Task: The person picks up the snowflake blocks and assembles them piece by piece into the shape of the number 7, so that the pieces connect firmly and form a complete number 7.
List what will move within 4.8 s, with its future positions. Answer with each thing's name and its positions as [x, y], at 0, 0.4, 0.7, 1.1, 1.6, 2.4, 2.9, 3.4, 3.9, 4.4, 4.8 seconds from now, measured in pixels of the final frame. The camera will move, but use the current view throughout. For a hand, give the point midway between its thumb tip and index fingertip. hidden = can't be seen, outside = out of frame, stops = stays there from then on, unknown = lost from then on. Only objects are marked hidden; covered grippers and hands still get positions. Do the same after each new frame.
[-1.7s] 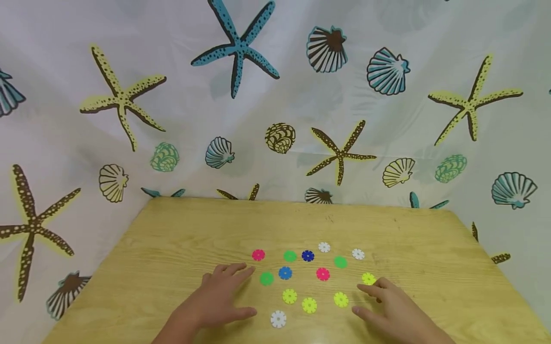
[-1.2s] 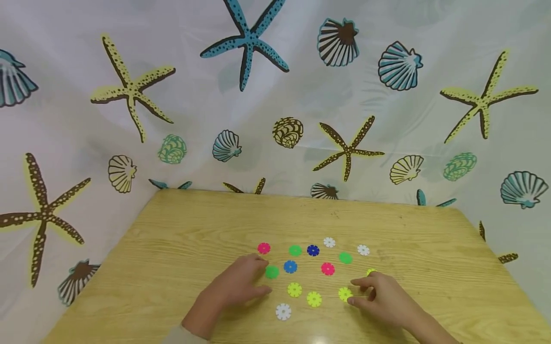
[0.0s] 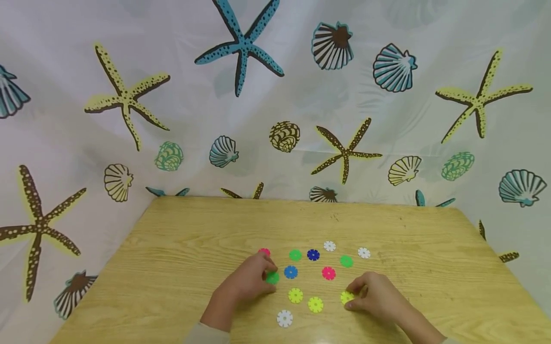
green snowflake block: [272, 278] [270, 277] [272, 275] [278, 265] [283, 263] [298, 271] [304, 276] [309, 279] [313, 280] [314, 282] [314, 276]
yellow snowflake block: [347, 298] [348, 297] [345, 296] [341, 288] [338, 280] [333, 279] [327, 278] stops
left hand: [264, 269] [261, 267] [261, 262] [265, 249] [269, 248] [282, 255] [288, 259] [292, 262] [296, 264] [297, 266] [301, 264]
right hand: [324, 287] [325, 286] [324, 283] [322, 275] [318, 267] [316, 266] [311, 267] [309, 268] [309, 270] [308, 271] [309, 267]

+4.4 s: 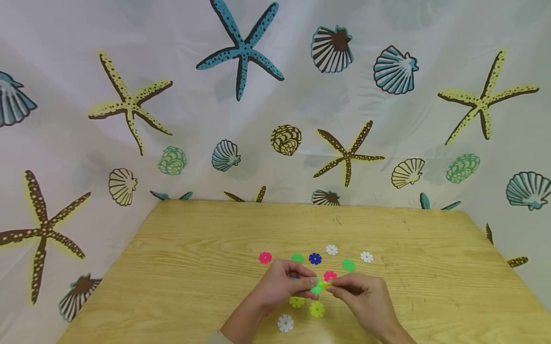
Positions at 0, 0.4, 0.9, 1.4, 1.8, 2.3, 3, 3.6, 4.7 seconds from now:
green snowflake block: [315, 286] [315, 280] [306, 280] [293, 275] [293, 276] [291, 275] stops
yellow snowflake block: [324, 285] [325, 282] [319, 283] [306, 276] [306, 277] [304, 277] stops
yellow snowflake block: [317, 310] [317, 310] [317, 310] [317, 310] [317, 310] [317, 310] [316, 309] [319, 303] [319, 289]
left hand: [298, 269] [302, 268] [296, 271] [284, 266] [283, 267] [281, 267] stops
right hand: [309, 275] [310, 270] [304, 276] [298, 278] [298, 290] [296, 293] [297, 296] [299, 291] [300, 276]

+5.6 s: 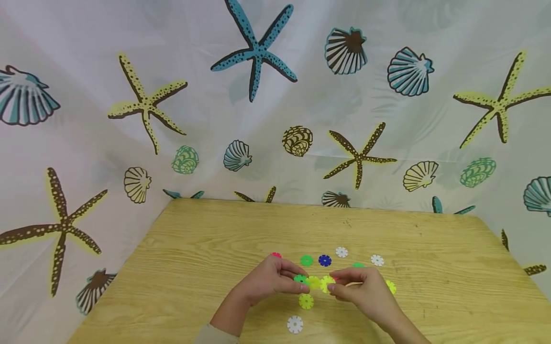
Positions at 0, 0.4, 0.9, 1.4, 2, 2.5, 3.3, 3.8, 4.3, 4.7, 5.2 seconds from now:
green snowflake block: [301, 280] [301, 279] [302, 273] [306, 275] [305, 278] [302, 280] [278, 272] [272, 271] stops
yellow snowflake block: [313, 283] [314, 282] [313, 278] [318, 278] [317, 281] [314, 283] [289, 275] [283, 272] stops
yellow snowflake block: [327, 285] [327, 283] [326, 281] [329, 280] [328, 283] [325, 284] [299, 280] [293, 278] stops
left hand: [291, 271] [291, 271] [294, 265] [300, 266] [301, 269] [307, 273] [285, 266] [277, 264] stops
right hand: [309, 269] [310, 268] [310, 267] [312, 264] [310, 267] [307, 270] [301, 269] [288, 265] [284, 264] [284, 267] [283, 269]

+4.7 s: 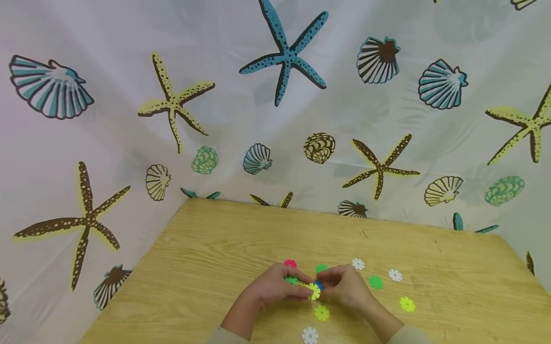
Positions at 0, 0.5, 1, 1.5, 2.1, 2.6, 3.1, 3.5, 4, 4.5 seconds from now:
light blue snowflake block: [319, 286] [320, 286] [321, 285] [324, 288] [328, 291] [329, 291] [326, 289] [324, 286] stops
right hand: [300, 274] [299, 277] [300, 274] [306, 272] stops

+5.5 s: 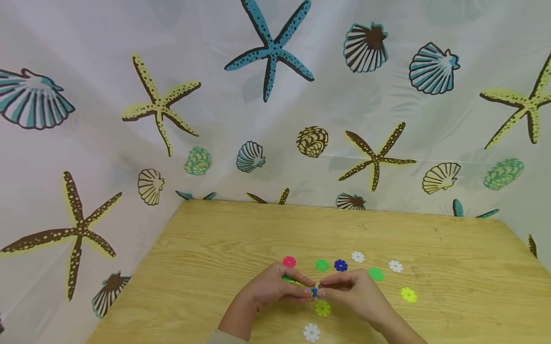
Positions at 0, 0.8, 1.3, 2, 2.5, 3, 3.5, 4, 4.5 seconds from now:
green snowflake block: [288, 279] [272, 277] [266, 276] stops
yellow snowflake block: [298, 284] [281, 281] [274, 279] [275, 279] [274, 277] [276, 277] [277, 276] stops
yellow snowflake block: [311, 288] [295, 286] [285, 285] [285, 283] stops
light blue snowflake block: [315, 291] [302, 290] [294, 288] [295, 285] [294, 284] [296, 283] [297, 282] [297, 279] [297, 278]
pink snowflake block: [289, 262] [289, 262] [289, 262] [288, 263] [291, 263] [295, 264] [302, 266] [306, 269] [309, 272]
left hand: [296, 276] [281, 275] [272, 273] [272, 272] [272, 272] [274, 271] [275, 270] [274, 265] [276, 263]
right hand: [301, 273] [286, 259] [274, 254] [270, 254] [271, 254] [275, 254] [282, 256] [288, 257] [291, 260]

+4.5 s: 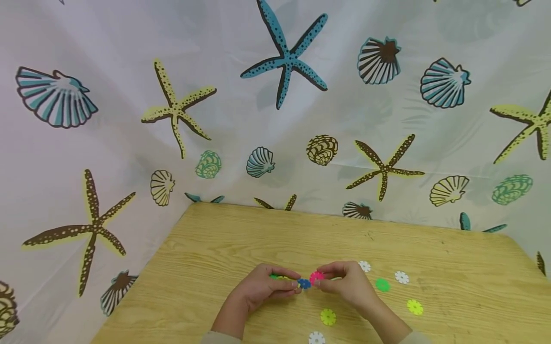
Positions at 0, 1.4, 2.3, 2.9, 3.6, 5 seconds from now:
green snowflake block: [275, 277] [282, 277] [286, 276] [297, 290] [291, 312] [276, 300]
yellow snowflake block: [284, 278] [290, 278] [295, 277] [306, 286] [300, 302] [284, 291]
yellow snowflake block: [295, 288] hidden hidden [315, 282] [309, 295] [292, 282]
light blue snowflake block: [304, 284] [312, 283] [316, 280] [324, 277] [316, 286] [298, 275]
pink snowflake block: [317, 278] [323, 282] [326, 281] [333, 274] [324, 279] [306, 268]
left hand: [283, 268] [289, 269] [294, 266] [298, 263] [306, 258] [288, 252]
right hand: [298, 266] [305, 269] [308, 266] [316, 261] [308, 263] [295, 307]

